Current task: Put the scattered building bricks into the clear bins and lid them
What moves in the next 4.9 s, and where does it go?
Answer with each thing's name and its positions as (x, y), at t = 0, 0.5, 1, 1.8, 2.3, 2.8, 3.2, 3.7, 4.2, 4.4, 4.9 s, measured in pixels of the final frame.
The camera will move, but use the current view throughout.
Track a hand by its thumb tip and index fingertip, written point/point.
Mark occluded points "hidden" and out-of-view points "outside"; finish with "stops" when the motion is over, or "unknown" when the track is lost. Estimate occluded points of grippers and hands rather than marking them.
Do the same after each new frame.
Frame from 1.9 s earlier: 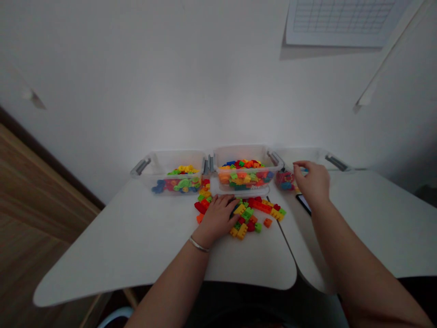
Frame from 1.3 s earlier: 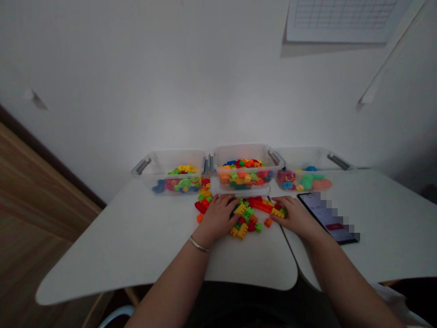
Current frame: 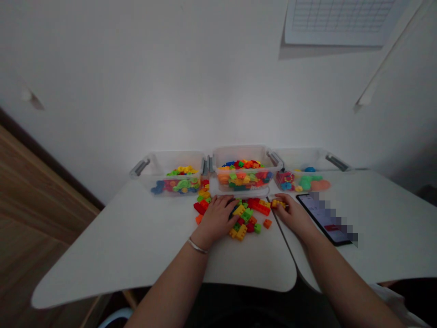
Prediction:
large yellow brick: (278, 204) (278, 201) (281, 188) hidden hidden hidden hidden hidden hidden hidden hidden
small red brick: (275, 208) (275, 208) (275, 208) (275, 208) (275, 208) (275, 208) (277, 207) (265, 208) (264, 211) (270, 204) (266, 167)
right hand: (276, 204)/(274, 197) (278, 201)/(276, 196) (284, 189)/(289, 184) (255, 158)/(254, 148) (276, 181)/(276, 174) (273, 210)/(272, 203) (273, 209)/(272, 206) (264, 211)/(263, 206) (259, 213)/(259, 208) (267, 208)/(269, 204) (262, 171)/(267, 166)

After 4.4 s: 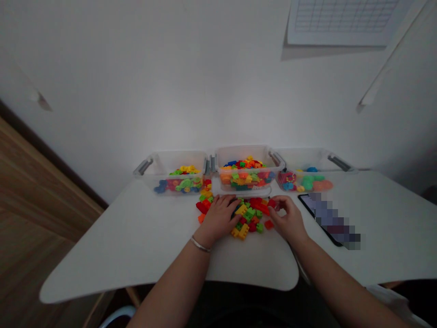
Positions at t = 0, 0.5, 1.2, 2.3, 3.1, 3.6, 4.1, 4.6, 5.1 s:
small red brick: (272, 203) (269, 167) hidden hidden hidden hidden hidden hidden hidden
long orange brick: (262, 208) (262, 208) (262, 208) (264, 208) (268, 204) (265, 199) (270, 195) (282, 176) (263, 158)
right hand: (269, 207)/(271, 203) (265, 171)/(270, 166) (259, 168)/(256, 163) (267, 213)/(269, 209) (268, 206)/(271, 204) (266, 203)/(269, 200) (273, 199)/(276, 197) (284, 182)/(289, 185) (266, 156)/(269, 158)

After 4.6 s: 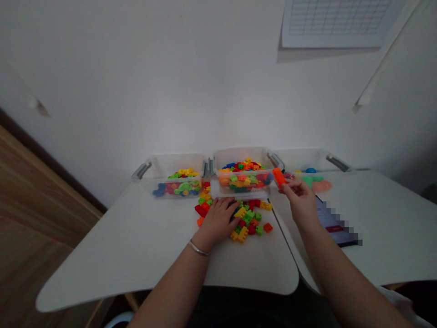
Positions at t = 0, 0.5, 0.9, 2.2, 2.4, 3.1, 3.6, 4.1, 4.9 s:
long orange brick: (279, 179) (261, 160) (267, 167) stops
small yellow brick: (269, 207) (269, 207) (269, 207) (269, 206) (271, 201) (244, 153) hidden hidden hidden
right hand: (281, 184)/(287, 188) (264, 158)/(267, 160) (271, 158)/(270, 159) (269, 209)/(265, 203) (270, 204)/(267, 199) (242, 155)/(243, 152) (236, 154)/(233, 151) (255, 185)/(251, 184) (262, 206)/(260, 202)

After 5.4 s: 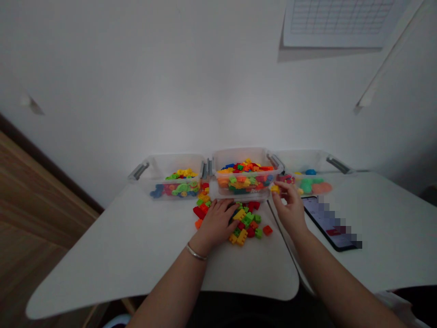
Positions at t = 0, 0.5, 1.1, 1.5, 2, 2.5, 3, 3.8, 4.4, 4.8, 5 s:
small yellow brick: (274, 189) (256, 166) hidden hidden hidden hidden hidden hidden hidden hidden hidden
small orange brick: (267, 231) (267, 231) (267, 231) (266, 228) (257, 214) (262, 155) hidden hidden hidden hidden hidden
left hand: (238, 221)/(240, 206) (239, 221)/(240, 206) (239, 221)/(240, 206) (238, 221)/(240, 205) (239, 221)/(241, 206) (239, 221)/(240, 206) (239, 219)/(239, 204) (202, 200)/(203, 192) (207, 199)/(206, 194) (209, 200)/(212, 191) (211, 198)/(214, 192)
right hand: (273, 192)/(273, 183) (258, 166)/(259, 165) (263, 165)/(260, 164) (266, 233)/(263, 223) (259, 219)/(253, 212) (260, 156)/(264, 154) (255, 164)/(257, 163) (255, 203)/(251, 202) stops

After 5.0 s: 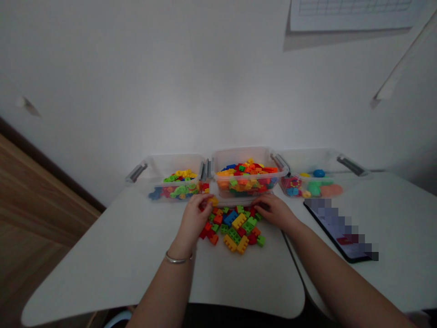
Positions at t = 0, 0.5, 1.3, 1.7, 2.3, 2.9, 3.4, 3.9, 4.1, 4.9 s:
yellow brick: (213, 201) (233, 218) (225, 209) (220, 161) hidden hidden hidden hidden hidden hidden
square yellow brick: hidden (243, 212) (246, 212) (248, 209) (248, 209) (249, 206) (263, 196) (269, 160) (264, 165) hidden
left hand: (209, 202)/(213, 196) (233, 219)/(237, 213) (227, 209)/(226, 202) (221, 162)/(220, 157) (220, 168)/(221, 169) (231, 208)/(235, 208) (233, 213)/(239, 207) (228, 210)/(232, 204) (216, 201)/(217, 200) (211, 200)/(210, 196)
right hand: (256, 206)/(252, 206) (240, 220)/(237, 206) (245, 218)/(239, 206) (247, 213)/(243, 203) (247, 213)/(242, 203) (248, 211)/(246, 198) (258, 201)/(261, 187) (264, 160)/(265, 156) (259, 167)/(260, 161) (264, 166)/(261, 161)

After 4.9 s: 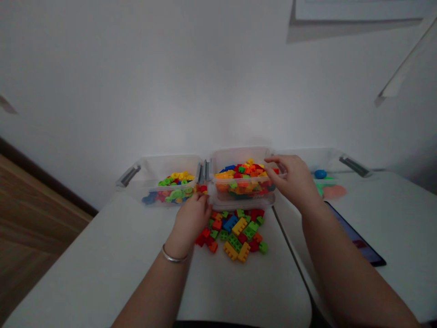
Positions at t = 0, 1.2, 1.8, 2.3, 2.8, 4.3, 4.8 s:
lime green brick: (240, 213) (240, 213) (241, 213) (244, 211) (266, 178) hidden hidden
left hand: (210, 204)/(209, 199) (225, 217)/(230, 210) (231, 223)/(234, 217) (232, 221)/(237, 214) (222, 211)/(225, 205) stops
right hand: (267, 168)/(263, 163) (244, 213)/(243, 211) (242, 216)/(244, 211) (248, 215)/(245, 208) (271, 185)/(272, 177) (261, 183)/(259, 173) (265, 214)/(258, 211)

